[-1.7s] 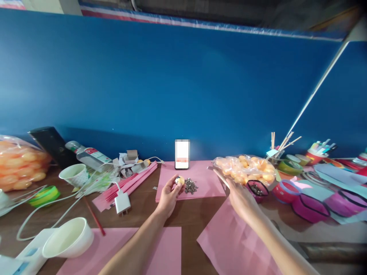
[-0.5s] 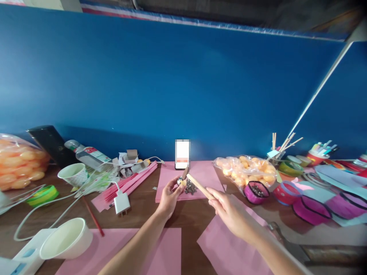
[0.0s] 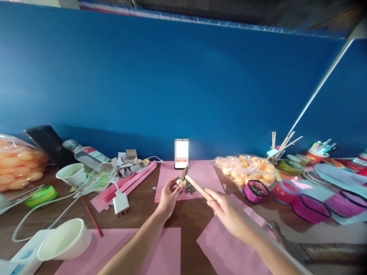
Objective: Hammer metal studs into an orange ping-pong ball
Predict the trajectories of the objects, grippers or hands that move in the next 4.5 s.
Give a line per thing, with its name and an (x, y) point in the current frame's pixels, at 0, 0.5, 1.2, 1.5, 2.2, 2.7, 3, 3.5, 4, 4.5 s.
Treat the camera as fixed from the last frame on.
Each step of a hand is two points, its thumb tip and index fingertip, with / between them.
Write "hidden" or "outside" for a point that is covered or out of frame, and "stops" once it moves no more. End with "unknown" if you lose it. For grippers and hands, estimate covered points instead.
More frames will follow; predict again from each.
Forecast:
left hand: (182, 185)/(179, 176) (183, 186)/(179, 175) (183, 185)/(179, 176) (183, 186)/(179, 177) (186, 188)/(181, 176) (185, 188)/(181, 178) (185, 188)/(181, 178) (186, 189)/(182, 179) stops
right hand: (213, 197)/(204, 192) (214, 198)/(205, 191) (213, 198)/(205, 191) (212, 198)/(203, 192) (212, 199)/(204, 191) (213, 203)/(204, 192) (214, 202)/(205, 192) (213, 205)/(204, 195) (215, 205)/(208, 196) (215, 201)/(207, 194)

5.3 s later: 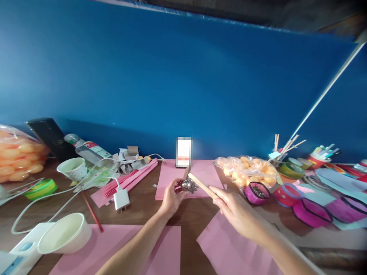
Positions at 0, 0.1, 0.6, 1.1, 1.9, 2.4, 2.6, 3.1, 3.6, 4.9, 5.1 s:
small hammer with light wooden handle: (205, 188) (205, 188) (205, 191) (202, 194) (203, 190) (201, 193) (203, 190) (203, 190) (214, 185) (225, 193) (225, 193)
left hand: (190, 192)/(185, 181) (190, 192)/(185, 181) (187, 186)/(183, 178) (186, 186)/(184, 177) (185, 184)/(182, 177) (186, 187)/(181, 176) (186, 187)/(181, 176) (186, 188)/(181, 177) (184, 185)/(179, 176) stops
right hand: (218, 197)/(209, 190) (218, 198)/(208, 191) (219, 204)/(210, 194) (217, 205)/(207, 195) (213, 201)/(203, 192) (213, 202)/(202, 194) (214, 201)/(203, 192) (214, 201)/(205, 192) (220, 193)/(214, 180) (201, 181)/(198, 184) (200, 183)/(198, 184)

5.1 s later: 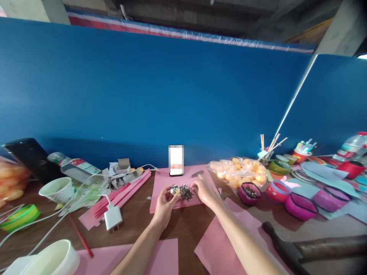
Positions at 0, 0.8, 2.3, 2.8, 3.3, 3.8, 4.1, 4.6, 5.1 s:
right hand: (195, 189)/(193, 191) (190, 184)/(188, 186) (192, 184)/(191, 186) (191, 183)/(190, 184) (189, 185)/(187, 185) (184, 189)/(184, 191) stops

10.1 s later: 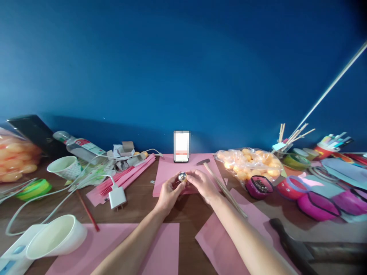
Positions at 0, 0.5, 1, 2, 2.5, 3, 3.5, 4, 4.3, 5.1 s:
orange ping-pong ball with metal studs: (182, 177) (182, 177) (178, 177) (177, 177) (177, 177) (177, 177) (178, 176) (177, 176) (178, 175) (174, 175)
small hammer with light wooden handle: (222, 187) (222, 187) (222, 187) (205, 190) (198, 196) (197, 195) (202, 194) (198, 193) (202, 193) (215, 181)
left hand: (185, 182)/(183, 172) (182, 179)/(182, 171) (176, 176)/(175, 169) (178, 178)/(176, 170) (177, 178)/(178, 171) (179, 178)/(176, 169) (177, 177)/(176, 169) (177, 178)/(177, 169) (177, 178)/(175, 168) (175, 176)/(176, 171)
right hand: (188, 175)/(186, 175) (185, 178)/(183, 175) (133, 212)/(126, 201) (217, 199)/(209, 189) (212, 209)/(202, 193) (212, 210)/(202, 192) (213, 206)/(205, 191) (210, 206)/(201, 191) (212, 204)/(204, 191) (221, 186)/(216, 174)

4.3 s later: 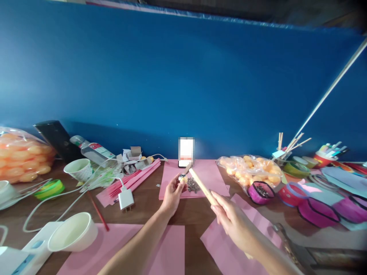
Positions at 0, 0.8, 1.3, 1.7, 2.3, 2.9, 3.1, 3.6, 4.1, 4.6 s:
small hammer with light wooden handle: (208, 194) (219, 185) (221, 187) stops
left hand: (183, 181)/(181, 172) (181, 179)/(181, 175) (179, 178)/(181, 177) (181, 179)/(179, 176) (184, 181)/(183, 173) (188, 184)/(186, 175) (190, 185)/(187, 175) stops
right hand: (216, 204)/(209, 193) (224, 190)/(219, 179) (217, 186)/(211, 178) (204, 186)/(202, 187) (200, 178)/(200, 180) (196, 181)/(195, 182) (195, 182)/(195, 183) (194, 183)/(193, 183) stops

